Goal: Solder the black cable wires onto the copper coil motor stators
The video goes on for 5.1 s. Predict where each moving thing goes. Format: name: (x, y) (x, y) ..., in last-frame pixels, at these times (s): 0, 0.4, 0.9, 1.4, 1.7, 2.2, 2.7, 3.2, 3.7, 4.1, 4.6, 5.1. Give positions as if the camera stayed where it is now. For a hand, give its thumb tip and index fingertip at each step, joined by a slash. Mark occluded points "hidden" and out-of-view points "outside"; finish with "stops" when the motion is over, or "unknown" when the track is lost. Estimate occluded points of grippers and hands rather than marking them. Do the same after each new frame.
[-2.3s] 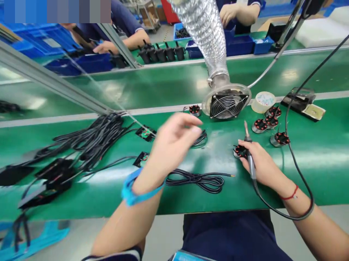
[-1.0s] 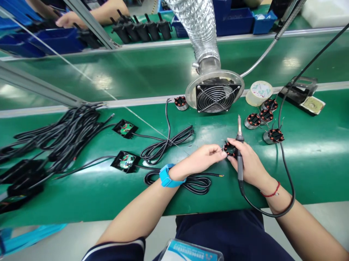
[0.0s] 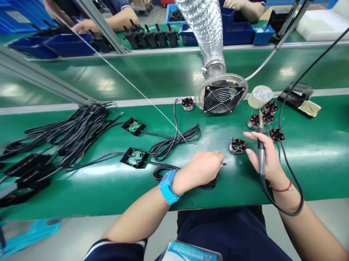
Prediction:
soldering iron: (261, 149) (259, 150) (257, 147) (256, 149) (256, 149) (266, 156) (266, 165) (265, 166) (266, 167) (264, 165) (259, 155) (266, 162)
black cable with circuit box: (185, 176) (210, 165) (210, 163) (207, 165) (207, 164) (204, 155) (206, 152) (206, 151) stops
left hand: (220, 164)/(219, 167) (231, 153)/(227, 154) (233, 148)/(227, 152) (232, 146)/(228, 154) (236, 151)/(230, 157) (223, 139)/(224, 142) stops
right hand: (245, 151)/(249, 134) (237, 148)/(244, 131) (236, 147)/(242, 134) (237, 149)/(244, 134) (236, 152)/(243, 138) (251, 150)/(254, 135) (248, 159)/(248, 155) (247, 159)/(246, 155) (249, 160)/(250, 153) (248, 159)/(248, 150) (245, 156)/(253, 137) (252, 159)/(251, 146)

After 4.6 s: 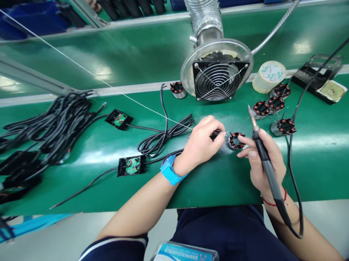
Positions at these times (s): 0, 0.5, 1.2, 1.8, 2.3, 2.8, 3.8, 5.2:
soldering iron: (264, 156) (273, 166) (272, 170) (269, 165) (259, 146) (241, 135) hidden hidden
black cable with circuit box: (199, 145) (198, 145) (198, 146) (199, 145) (199, 145) (200, 146) (180, 156) hidden
left hand: (220, 132)/(222, 136) (220, 132)/(221, 136) (219, 132)/(221, 136) (219, 132)/(221, 135) (220, 131)/(222, 135) (224, 135)/(226, 139) (237, 138)/(238, 135) unknown
right hand: (246, 154)/(258, 133) (255, 161)/(254, 145) (253, 162)/(250, 149) (248, 156)/(254, 142) (242, 140)/(237, 126) (232, 133)/(230, 118) unknown

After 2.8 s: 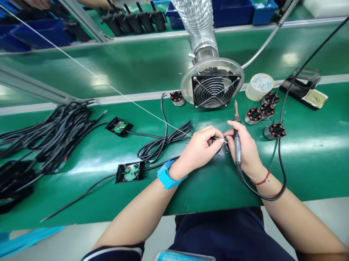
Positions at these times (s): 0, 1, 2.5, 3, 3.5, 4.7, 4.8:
soldering iron: (237, 139) hidden hidden hidden (229, 139) (264, 173) (263, 176)
black cable with circuit box: (199, 150) (180, 161) hidden hidden (213, 163) (190, 173) (190, 173)
left hand: (222, 139)/(223, 143) (234, 143)/(234, 139) unknown

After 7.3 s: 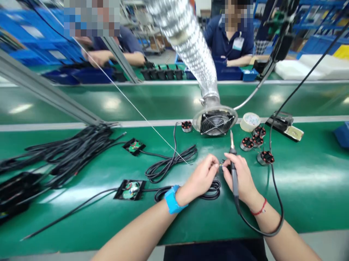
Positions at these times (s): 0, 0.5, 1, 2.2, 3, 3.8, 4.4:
soldering iron: (234, 170) (232, 171) (235, 171) (256, 204) (253, 199) (238, 170) (234, 169)
right hand: (226, 167)/(223, 156) (226, 166)/(222, 156) (228, 171)/(224, 157) (243, 196)/(243, 188) (242, 194)/(241, 186) (230, 172)/(226, 162) (225, 170)/(220, 162)

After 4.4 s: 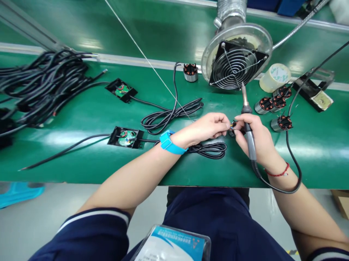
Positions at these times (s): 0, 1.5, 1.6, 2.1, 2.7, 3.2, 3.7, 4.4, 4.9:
soldering iron: (249, 130) (248, 134) (257, 133) (259, 131) (251, 131) (256, 132) (251, 133) (249, 136) (253, 134)
copper coil motor stator: (233, 129) (233, 131) (236, 131) (235, 142) stops
black cable with circuit box: (196, 150) (197, 149) (197, 149) (197, 146) stops
right hand: (236, 132)/(234, 120) (234, 132)/(239, 117) (240, 129)/(247, 114) (238, 128)/(243, 114) (235, 130)/(236, 116) (235, 132)/(240, 114) (232, 132)/(235, 117) (236, 135)/(235, 123) (236, 132)/(243, 116)

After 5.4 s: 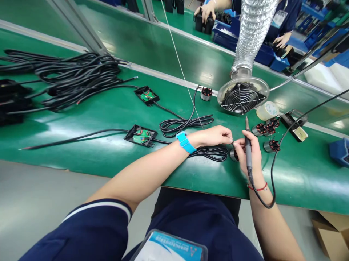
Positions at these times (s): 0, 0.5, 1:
black cable with circuit box: (204, 152) (205, 152) (202, 145)

